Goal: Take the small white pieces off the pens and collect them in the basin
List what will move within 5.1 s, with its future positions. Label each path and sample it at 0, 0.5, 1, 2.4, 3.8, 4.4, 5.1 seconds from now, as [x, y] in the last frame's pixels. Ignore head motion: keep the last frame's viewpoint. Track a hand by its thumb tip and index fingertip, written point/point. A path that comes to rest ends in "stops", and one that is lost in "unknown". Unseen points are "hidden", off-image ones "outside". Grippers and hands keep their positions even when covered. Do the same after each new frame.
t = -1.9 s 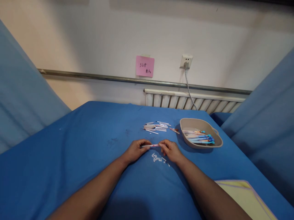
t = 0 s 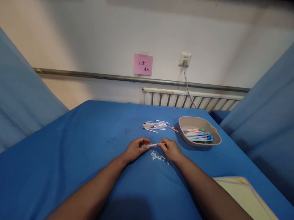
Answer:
white pen refill: hidden hidden hidden hidden [158, 138] [160, 134] [163, 132]
left hand: [151, 146]/[151, 142] [149, 141]/[148, 140] [149, 141]/[147, 143] [176, 126]/[179, 124] [141, 129]/[144, 127] [150, 132]/[150, 132] [151, 134]/[152, 133]
right hand: [158, 144]/[159, 147] [159, 142]/[160, 146] [158, 144]/[159, 146] [160, 136]/[158, 139] [162, 144]/[161, 143] [164, 138]/[163, 140] [165, 135]/[165, 137]

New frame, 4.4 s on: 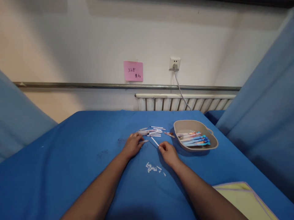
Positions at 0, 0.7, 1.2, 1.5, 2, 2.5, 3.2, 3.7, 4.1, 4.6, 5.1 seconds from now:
white pen refill: [156, 142] [159, 140] [159, 141] [158, 140] [156, 141] [155, 146] [155, 146] [151, 152] [153, 148] [155, 145] [155, 145]
translucent pen barrel: [144, 142] [145, 143] [146, 145] [144, 145] [144, 145] [145, 145] [145, 145] [145, 145] [145, 146] [144, 143] [136, 143]
left hand: [145, 142]/[145, 141] [146, 143]/[147, 142] [145, 145]/[145, 144] [134, 131]/[134, 130] [137, 140]/[137, 140] [144, 148]/[142, 146] [145, 148]/[143, 148] [147, 150]/[146, 152] [147, 151]/[146, 142] [143, 145]/[144, 144] [139, 143]/[139, 143]
right hand: [160, 147]/[159, 148] [161, 143]/[161, 146] [160, 144]/[161, 146] [160, 143]/[161, 146] [161, 143]/[161, 145] [161, 144]/[161, 146] [161, 143]/[161, 145] [154, 151]/[155, 154] [154, 151]/[154, 152] [156, 147]/[157, 149] [156, 147]/[156, 149]

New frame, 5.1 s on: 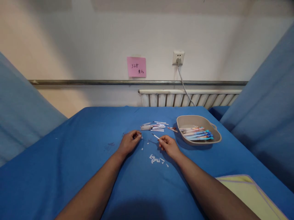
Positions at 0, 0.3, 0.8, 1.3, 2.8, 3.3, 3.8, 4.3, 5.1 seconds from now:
white pen refill: [158, 138] [157, 138] [156, 140] [152, 141] [149, 137] [147, 134] [153, 139] hidden hidden
translucent pen barrel: [140, 136] [142, 133] [143, 135] [144, 140] [143, 142] [142, 139] [146, 141] [151, 143] [153, 143]
pink pen top with clip: hidden hidden hidden hidden [168, 137] [163, 135] [163, 137] [162, 140] [161, 140]
left hand: [142, 136]/[142, 136] [140, 132]/[139, 134] [142, 134]/[141, 136] [147, 139]/[146, 141] [146, 138]/[149, 139] [145, 137]/[145, 136] [149, 141]/[150, 140] [151, 144]/[151, 143] [151, 145]/[153, 145]
right hand: [159, 140]/[159, 142] [158, 141]/[158, 142] [158, 142]/[158, 143] [157, 144]/[156, 145] [169, 137]/[169, 137] [164, 135]/[164, 136] [164, 135]/[165, 138] [159, 141]/[160, 142] [158, 142]/[158, 139]

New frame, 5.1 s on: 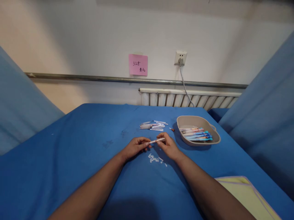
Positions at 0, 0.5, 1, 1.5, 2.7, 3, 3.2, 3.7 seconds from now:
right hand: [157, 142]/[157, 138] [157, 142]/[158, 145] [156, 144]/[157, 145] [156, 144]/[158, 144] [157, 142]/[158, 145] [157, 143]/[158, 144] [157, 142]/[159, 146] [156, 142]/[158, 142]

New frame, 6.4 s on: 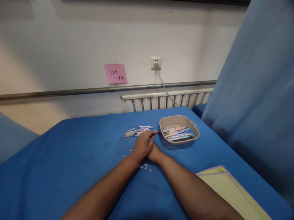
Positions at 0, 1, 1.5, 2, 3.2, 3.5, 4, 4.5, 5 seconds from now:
white pen refill: hidden [138, 143] [138, 147] hidden [141, 146] [140, 147] [137, 150] [133, 154] [139, 154]
translucent pen barrel: hidden hidden [130, 144] [126, 149] [127, 148] [128, 150] [127, 152] [128, 156] [133, 158]
left hand: [154, 137]/[157, 134] [129, 143]/[130, 139] [130, 145]/[130, 143] [127, 150]/[129, 149] [128, 150]/[129, 147] [130, 152]/[130, 149] [131, 153]/[130, 151] [134, 156]/[134, 155] [135, 160]/[140, 156]
right hand: [140, 143]/[139, 141] [142, 143]/[142, 143] [143, 147]/[142, 147] unknown

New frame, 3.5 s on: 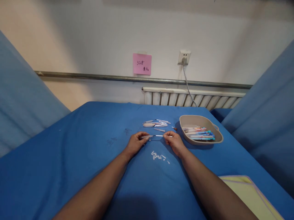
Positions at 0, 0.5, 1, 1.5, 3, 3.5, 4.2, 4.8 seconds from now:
white pen refill: [160, 136] [157, 138] [154, 141] [159, 142] [151, 133] [153, 133] hidden hidden
translucent pen barrel: [148, 136] [147, 138] [148, 141] [153, 145] [145, 135] [146, 137] [150, 139] [150, 140]
translucent pink pen top: [160, 130] [160, 130] [160, 130] [160, 130] [163, 131] [163, 132] [161, 138] [161, 139]
left hand: [150, 138]/[149, 136] [152, 140]/[150, 138] [154, 143]/[153, 142] [155, 146]/[159, 144] [148, 136]/[150, 134] [149, 138]/[151, 136] [151, 141]/[154, 139] [151, 141]/[154, 140]
right hand: [164, 136]/[165, 137] [162, 138]/[163, 139] [158, 138]/[156, 138] [165, 133]/[157, 134] [167, 130]/[165, 134] [166, 131]/[164, 134] [159, 140]/[157, 138] [158, 140]/[159, 139]

